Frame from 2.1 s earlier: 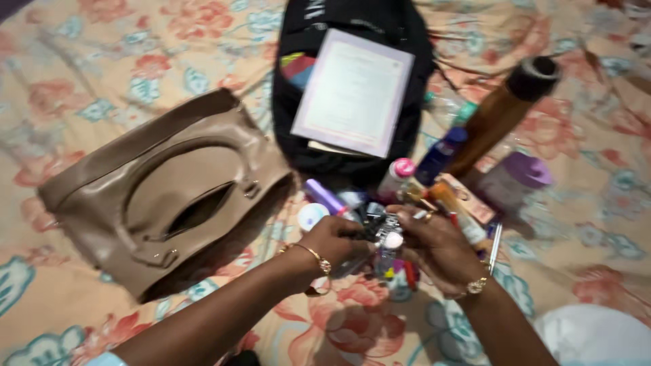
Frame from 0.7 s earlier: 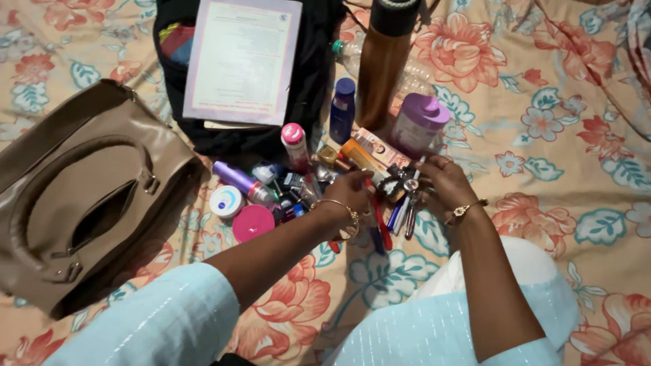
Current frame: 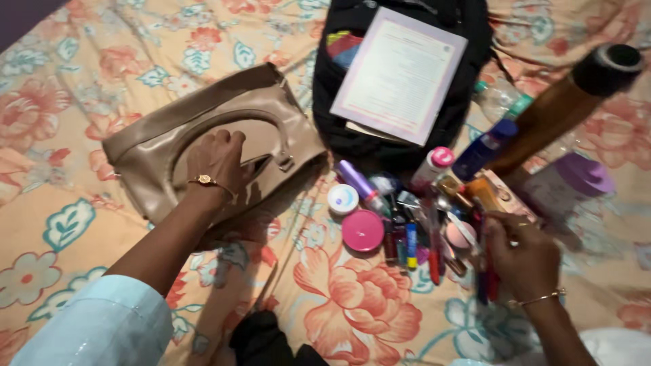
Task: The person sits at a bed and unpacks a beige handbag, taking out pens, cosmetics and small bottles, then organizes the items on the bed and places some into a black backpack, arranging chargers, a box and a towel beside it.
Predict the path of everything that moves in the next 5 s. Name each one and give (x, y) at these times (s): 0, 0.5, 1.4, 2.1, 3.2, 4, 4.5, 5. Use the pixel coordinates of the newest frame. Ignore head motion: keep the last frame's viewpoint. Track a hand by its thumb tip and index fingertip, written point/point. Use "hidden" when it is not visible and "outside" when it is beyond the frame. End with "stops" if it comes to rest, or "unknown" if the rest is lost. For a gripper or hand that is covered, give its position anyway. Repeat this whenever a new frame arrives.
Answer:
beige leather handbag: (214, 153) (226, 156) (233, 159) (232, 160) (216, 158) stops
small metal key bunch: hidden hidden hidden hidden (233, 172) (317, 152) (412, 151) (502, 171)
left hand: (253, 165)/(241, 146) (214, 172)/(213, 171) (211, 168)/(207, 168) (208, 171)/(206, 170) (212, 171)/(208, 169) (314, 168)/(323, 177) (394, 160)/(394, 164) (471, 176)/(459, 179)
right hand: (489, 221)/(490, 213) (237, 206)/(228, 199) (240, 185)/(246, 186) (244, 189)/(248, 185) (234, 167)/(228, 158) (328, 145)/(325, 137) (432, 162)/(419, 149) (545, 173)/(523, 172)

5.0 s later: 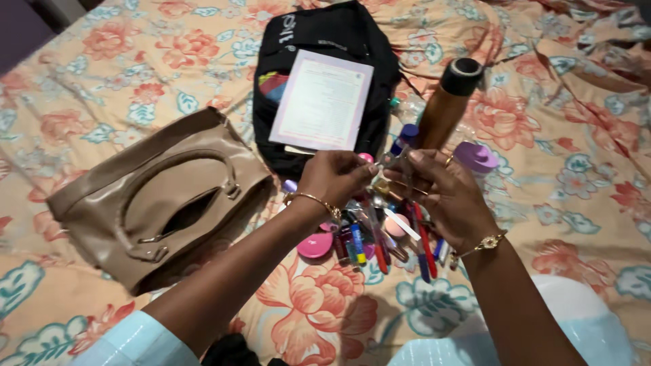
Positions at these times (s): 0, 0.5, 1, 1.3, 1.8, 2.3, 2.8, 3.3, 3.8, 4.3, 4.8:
beige leather handbag: (161, 201) (161, 201) (161, 201) (161, 201) (156, 193) (144, 184) (113, 187) (106, 185) (122, 196) (119, 192) (120, 190)
small metal key bunch: (395, 161) (493, 205) (487, 221) hidden hidden hidden hidden hidden hidden hidden hidden
left hand: (373, 169)/(368, 174) (371, 188)/(370, 187) (331, 175)/(330, 176) (279, 170)/(278, 172) (198, 209)/(188, 205) (133, 180)/(126, 180) (91, 170)/(83, 164) (119, 184)/(104, 180) (119, 181)/(116, 172) (151, 199)/(129, 183) (131, 187)/(122, 186)
right hand: (421, 156)/(409, 159) (503, 193)/(495, 196) (497, 210)/(490, 216) (487, 208)/(482, 215) (353, 218)/(357, 217) (214, 222)/(220, 217) (165, 195)/(170, 181) (175, 185)/(185, 171) (208, 249)/(220, 234) (166, 181)/(169, 173) (176, 230)/(182, 224)

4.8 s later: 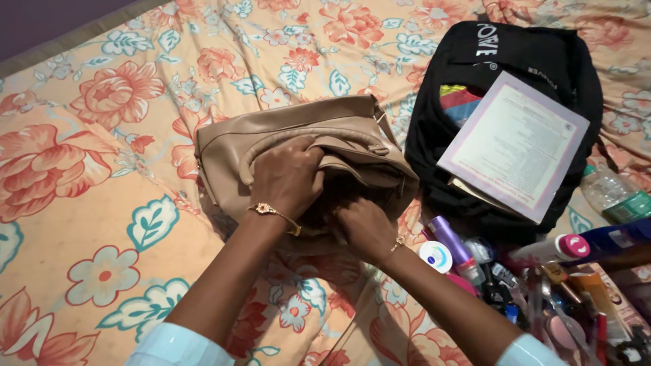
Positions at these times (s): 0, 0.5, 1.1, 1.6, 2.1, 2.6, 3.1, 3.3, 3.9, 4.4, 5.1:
beige leather handbag: (305, 168) (301, 162) (305, 154) (311, 171) (305, 175) (267, 68) (271, 143) (269, 145) (280, 159) stops
left hand: (323, 170)/(314, 166) (324, 173)/(317, 163) (320, 177)/(318, 162) (316, 173)/(315, 162) (310, 161)/(313, 145) (262, 67)/(263, 57) (280, 212)/(269, 191) (295, 208)/(283, 189) (426, 226)/(420, 195) (478, 186)/(472, 155) (457, 155)/(447, 148)
right hand: (330, 223)/(337, 219) (323, 198)/(328, 189) (290, 213)/(291, 196) (334, 219)/(335, 193) (339, 262)/(352, 248) (311, 170)/(302, 154) (324, 217)/(314, 202) (355, 240)/(347, 224) (602, 270)/(592, 240) (593, 214)/(585, 199) (551, 179)/(549, 176)

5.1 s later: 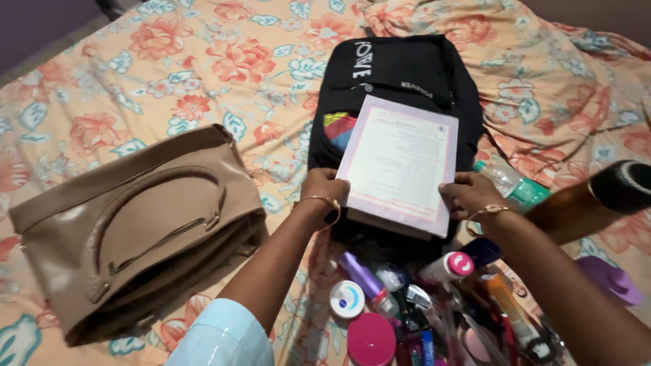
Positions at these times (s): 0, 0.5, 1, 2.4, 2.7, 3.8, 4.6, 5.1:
lavender-bordered booklet: (398, 165) (326, 194) (305, 257) outside outside outside stops
thick worn book: (387, 226) (387, 226) (387, 226) (387, 226) (387, 226) (405, 176) (404, 176) (453, 133)
left hand: (345, 184)/(339, 177) (261, 208)/(260, 222) (244, 273)/(231, 231) outside (635, 319)/(610, 262) (360, 204)/(343, 183) (369, 193)/(360, 183) (400, 171)/(385, 150)
right hand: (444, 188)/(444, 184) (394, 203)/(394, 182) (375, 268)/(372, 245) outside outside (441, 201)/(446, 199) (430, 195)/(434, 201) (478, 166)/(473, 159)

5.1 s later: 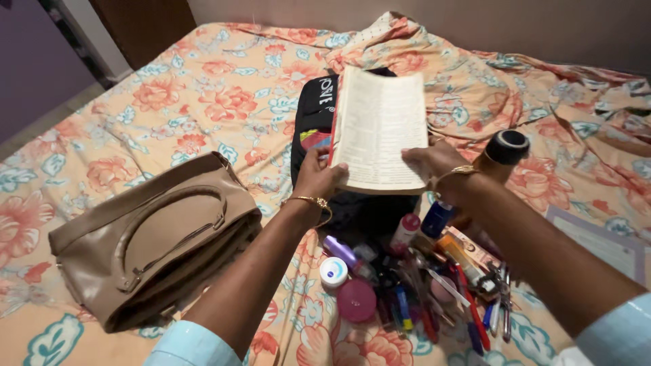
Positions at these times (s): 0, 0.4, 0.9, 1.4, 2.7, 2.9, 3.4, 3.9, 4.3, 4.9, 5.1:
thick worn book: (380, 130) (556, 109) outside (574, 256) (584, 238) stops
black FOREVER backpack: (356, 173) (356, 173) (356, 173) (356, 173) (357, 150) (355, 148) (358, 156) (362, 162) (357, 165) (352, 166) (351, 163)
left hand: (346, 164)/(334, 150) (499, 169)/(478, 139) (573, 225)/(557, 190) (530, 228)/(524, 206) (338, 166)/(330, 152) (326, 160)/(319, 150) (308, 157)/(300, 149) (312, 150)/(289, 145) (310, 155)/(287, 154) (306, 160)/(288, 157) (305, 159)/(288, 156)
right hand: (403, 152)/(402, 149) (592, 141)/(576, 131) outside (603, 302)/(604, 296) (430, 193)/(426, 187) (404, 185)/(400, 177) (388, 159)/(391, 149) (401, 145)/(411, 144) (407, 144)/(408, 148) (402, 142)/(403, 142) (392, 140)/(391, 141)

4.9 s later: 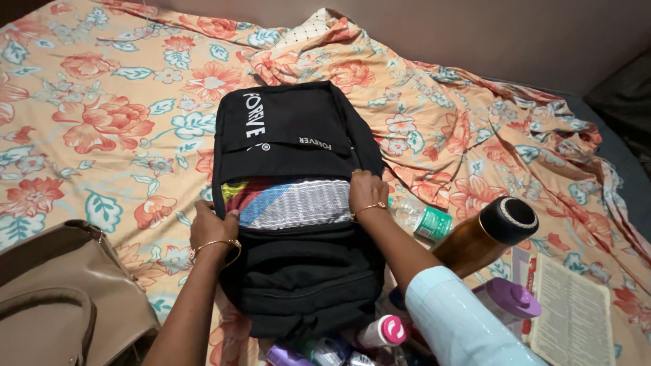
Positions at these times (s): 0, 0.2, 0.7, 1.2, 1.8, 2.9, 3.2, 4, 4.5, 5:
black FOREVER backpack: (298, 205) (296, 203) (304, 208) (306, 209) (305, 209) (301, 209) (302, 210) (307, 201) (316, 201) (315, 197)
white USB cable box: hidden hidden hidden hidden hidden (301, 180) (314, 199) (229, 232) (240, 233) (232, 237)
left hand: (237, 211)/(211, 207) (235, 211)/(211, 206) (242, 217)/(218, 206) (255, 203)/(253, 175) (264, 202)/(259, 167) (260, 212)/(258, 187) (257, 196)/(254, 185) (208, 221)/(195, 211) (214, 221)/(209, 209) (206, 226)/(204, 214)
right hand: (359, 181)/(359, 179) (348, 180)/(347, 179) (243, 201)/(249, 192) (321, 172)/(309, 149) (288, 162)/(299, 162) (313, 169)/(316, 181) (339, 197)/(341, 204) (313, 195)/(308, 183) (287, 165)/(283, 150) (266, 150)/(259, 131)

